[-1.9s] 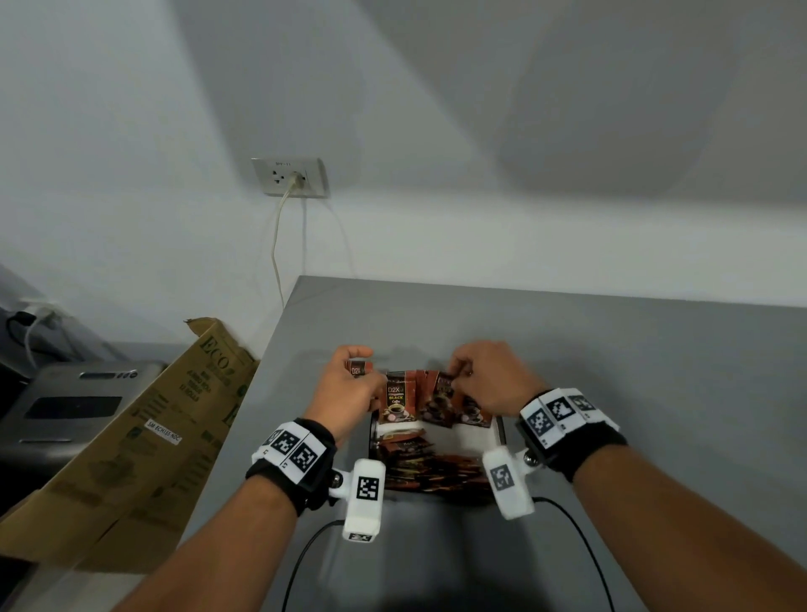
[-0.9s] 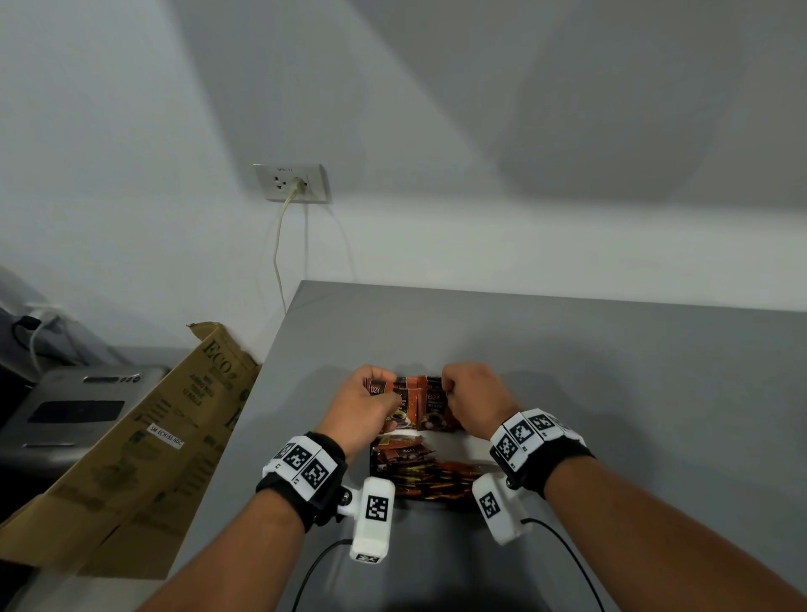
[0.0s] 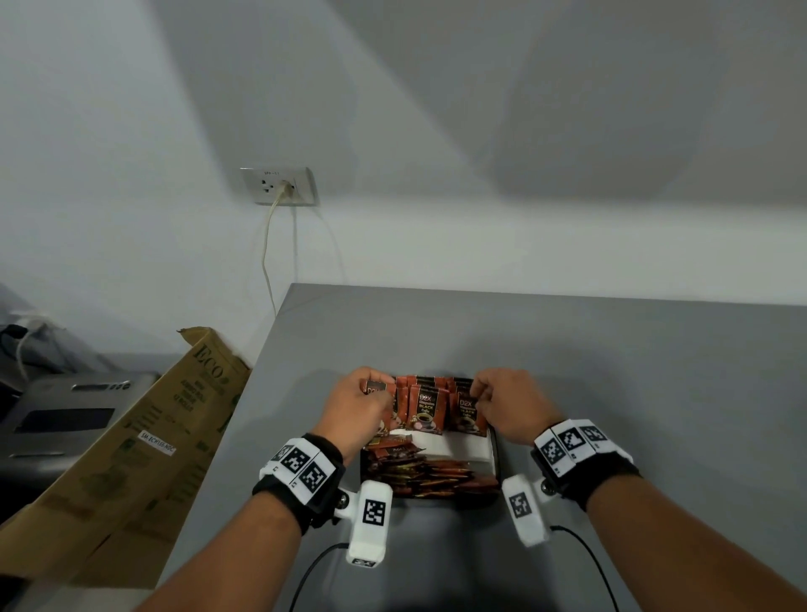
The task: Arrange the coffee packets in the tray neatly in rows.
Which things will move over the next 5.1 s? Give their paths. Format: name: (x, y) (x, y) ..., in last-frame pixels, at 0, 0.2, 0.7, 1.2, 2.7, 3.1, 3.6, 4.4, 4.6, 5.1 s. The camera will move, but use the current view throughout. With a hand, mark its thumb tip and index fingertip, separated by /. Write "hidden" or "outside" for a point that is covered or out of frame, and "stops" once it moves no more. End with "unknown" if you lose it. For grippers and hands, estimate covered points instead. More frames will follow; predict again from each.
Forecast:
small bunch of orange-black coffee packets: (377, 387) (375, 389) (418, 390) hidden hidden hidden hidden hidden hidden hidden
bunch of orange-black coffee packets: hidden hidden hidden hidden (377, 432) (387, 437) (397, 390) (408, 383) (399, 394) (417, 384)
left hand: (385, 407)/(396, 388) (389, 400)/(393, 385) (418, 415)/(419, 390) (368, 408)/(374, 394) (374, 440)/(371, 412) (366, 447)/(365, 417) (411, 396)/(411, 383) (419, 384)/(415, 351) (403, 362)/(415, 362) (407, 384)/(419, 360)
right hand: (483, 402)/(471, 401) (482, 397)/(472, 397) (435, 398)/(432, 384) (482, 413)/(468, 410) (383, 451)/(382, 432) (393, 433)/(385, 425) (402, 389)/(393, 363) (418, 397)/(417, 359) (448, 358)/(453, 359) (441, 375)/(441, 359)

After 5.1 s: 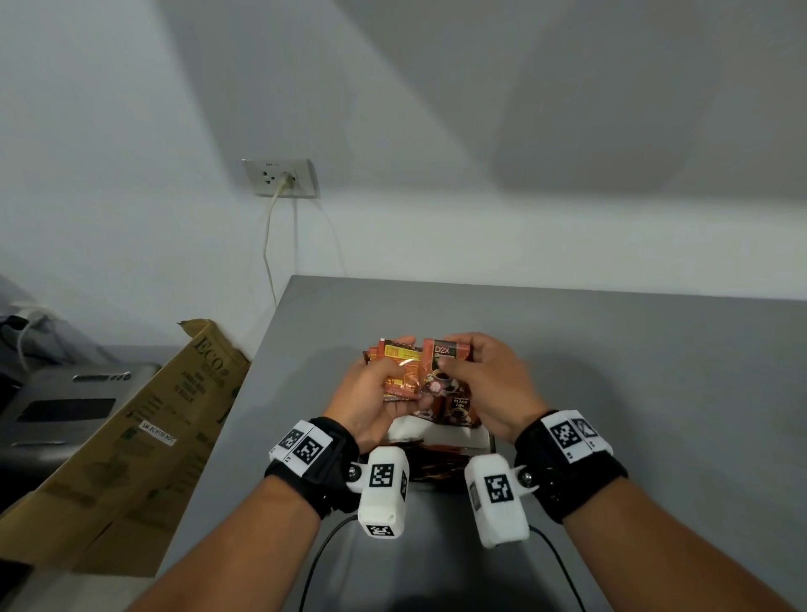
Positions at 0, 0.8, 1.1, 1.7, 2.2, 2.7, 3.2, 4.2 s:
bunch of orange-black coffee packets: (416, 370) (418, 367) (426, 364) (442, 358) (461, 356) (419, 377) (411, 386) (326, 362)
left hand: (405, 370)/(417, 347) (418, 375)/(412, 344) (407, 364)/(415, 350) (399, 368)/(396, 359) (393, 374)/(395, 356) (401, 353)/(432, 356) (425, 393)/(421, 335) (347, 362)/(333, 339)
right hand: (439, 362)/(439, 346) (434, 367)/(435, 358) (447, 355)/(442, 342) (448, 354)/(442, 335) (468, 358)/(464, 343) (422, 373)/(426, 335) (402, 425)/(385, 352) (414, 375)/(402, 377)

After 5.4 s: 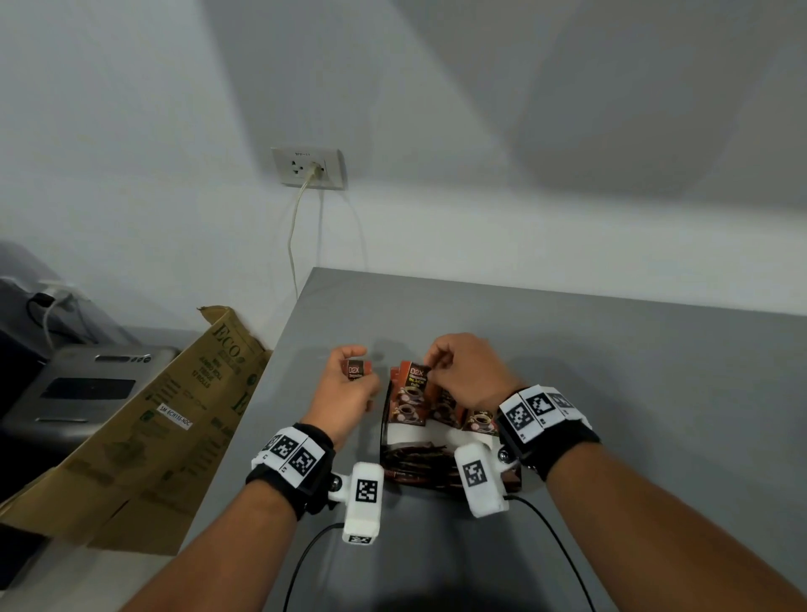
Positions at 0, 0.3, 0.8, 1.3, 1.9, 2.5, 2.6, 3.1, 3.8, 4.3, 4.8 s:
bunch of orange-black coffee packets: (357, 370) (353, 378) (377, 379) (378, 372) (392, 387) hidden hidden hidden hidden hidden hidden
thick bunch of orange-black coffee packets: hidden hidden hidden hidden hidden hidden hidden hidden (427, 445) (423, 440) (412, 420)
orange-black coffee packet: hidden hidden hidden hidden hidden (465, 385) (464, 403) (451, 412) hidden hidden hidden
left hand: (378, 381)/(368, 349) (369, 390)/(364, 361) (397, 393)/(382, 361) (389, 386)/(395, 374) (400, 402)/(404, 384) (408, 395)/(412, 382) (404, 394)/(408, 385) (411, 437)/(417, 411) (410, 453)/(420, 434) (411, 437)/(429, 436) (403, 428)/(400, 411)
right hand: (434, 373)/(425, 371) (429, 387)/(415, 392) (419, 378)/(415, 374) (474, 392)/(462, 385) (464, 389)/(456, 386) (486, 383)/(480, 376) (487, 397)/(481, 389) (468, 407)/(466, 399) (463, 444)/(453, 436) (450, 454)/(453, 441) (466, 437)/(452, 423)

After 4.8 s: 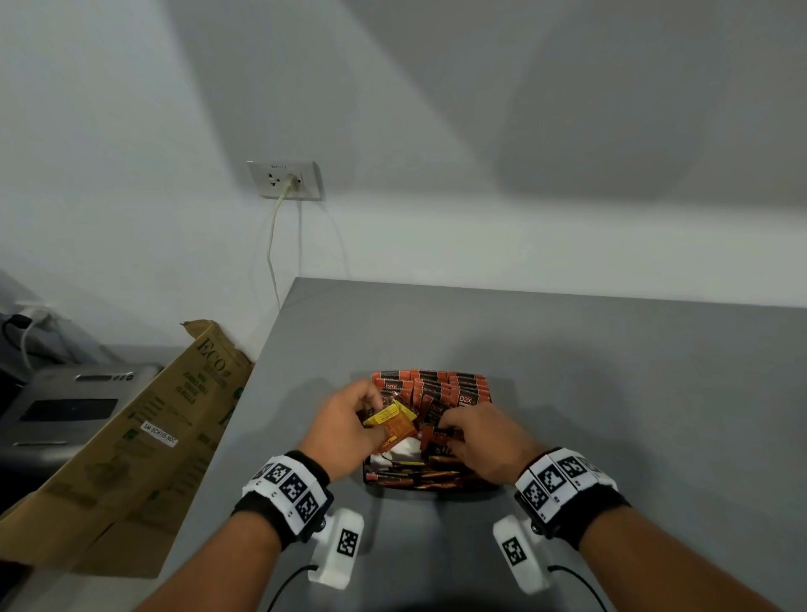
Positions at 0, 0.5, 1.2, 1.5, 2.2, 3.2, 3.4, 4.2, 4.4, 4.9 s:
thick bunch of orange-black coffee packets: (393, 423) (378, 411) (406, 414) (410, 415) (416, 400) (402, 388) (427, 380) (439, 376) (428, 384) (429, 393)
left hand: (384, 431)/(380, 414) (375, 418)/(381, 399) (419, 408)/(438, 393) (420, 387)/(440, 379) (422, 403)/(426, 358) (406, 378)/(407, 354) (427, 381)/(421, 354) (412, 384)/(422, 351) (430, 393)/(429, 358) (412, 356)/(444, 388)
right hand: (446, 437)/(433, 424) (460, 415)/(450, 407) (411, 409)/(398, 358) (401, 452)/(391, 367) (422, 418)/(406, 367) (463, 353)/(453, 340) (440, 372)/(426, 366) (466, 348)/(452, 340) (443, 373)/(425, 367) (454, 374)/(453, 371)

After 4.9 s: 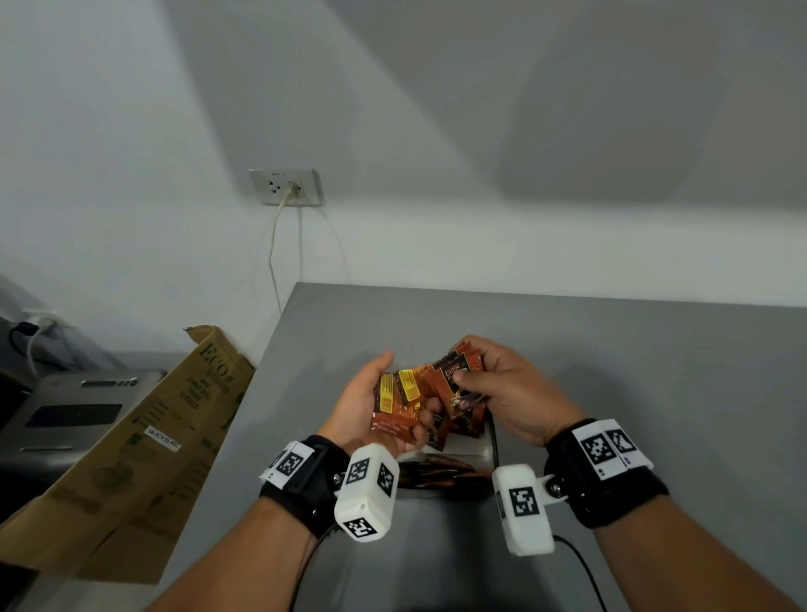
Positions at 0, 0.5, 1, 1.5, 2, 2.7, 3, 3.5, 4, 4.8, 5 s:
thick bunch of orange-black coffee packets: (425, 391) (434, 382) (429, 388) (439, 401) (449, 385) (447, 388) (438, 409) (469, 390) (460, 384) (436, 401) (435, 403)
left hand: (408, 356)/(440, 387) (426, 382)/(419, 362) (427, 401)/(422, 362) (425, 408)/(425, 388) (412, 388)/(431, 361) (436, 381)/(432, 375) (430, 386)/(424, 379) (401, 392)/(426, 373) (422, 390)/(432, 378) (471, 414)/(467, 372) (458, 393)/(457, 361)
right hand: (449, 373)/(448, 369) (452, 366)/(433, 360) (442, 376)/(426, 375) (458, 380)/(447, 369) (473, 365)/(451, 364) (468, 374)/(452, 365) (458, 403)/(453, 395) (489, 378)/(468, 376) (473, 389)/(473, 361) (430, 454)/(413, 370) (422, 447)/(410, 374)

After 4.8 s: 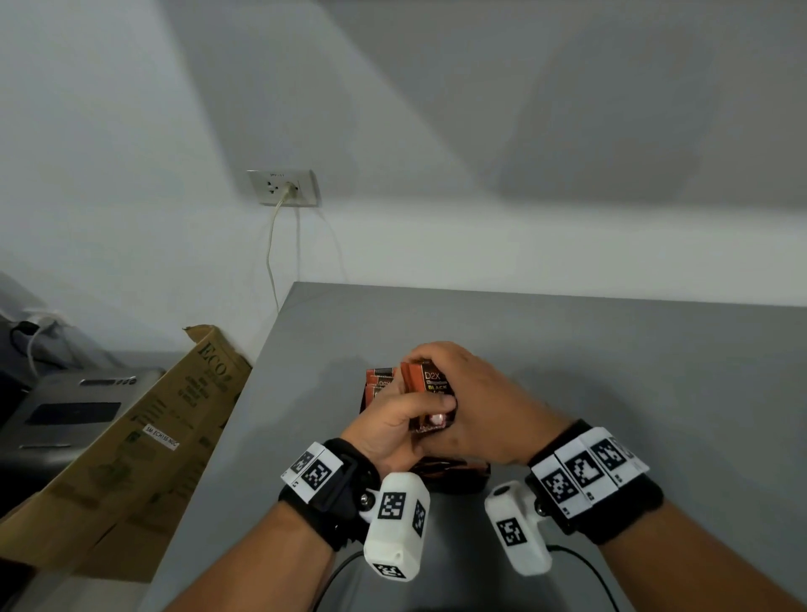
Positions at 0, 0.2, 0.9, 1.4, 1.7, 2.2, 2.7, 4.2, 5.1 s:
thick bunch of orange-black coffee packets: (426, 392) (425, 394) (416, 370) (370, 370) (370, 375) (371, 381) (369, 386) (326, 384) (346, 385)
left hand: (459, 403)/(457, 365) (447, 382)/(448, 353) (443, 391)/(433, 337) (397, 377)/(394, 356) (398, 383)/(395, 363) (397, 395)/(399, 374) (389, 410)/(390, 380) (345, 383)/(336, 367) (375, 398)/(360, 374)
right hand: (420, 443)/(405, 362) (412, 436)/(402, 366) (440, 367)/(429, 353) (482, 398)/(476, 397) (475, 402)/(470, 404) (475, 403)/(460, 399) (405, 439)/(429, 455) (413, 384)/(400, 386) (390, 388)/(386, 384)

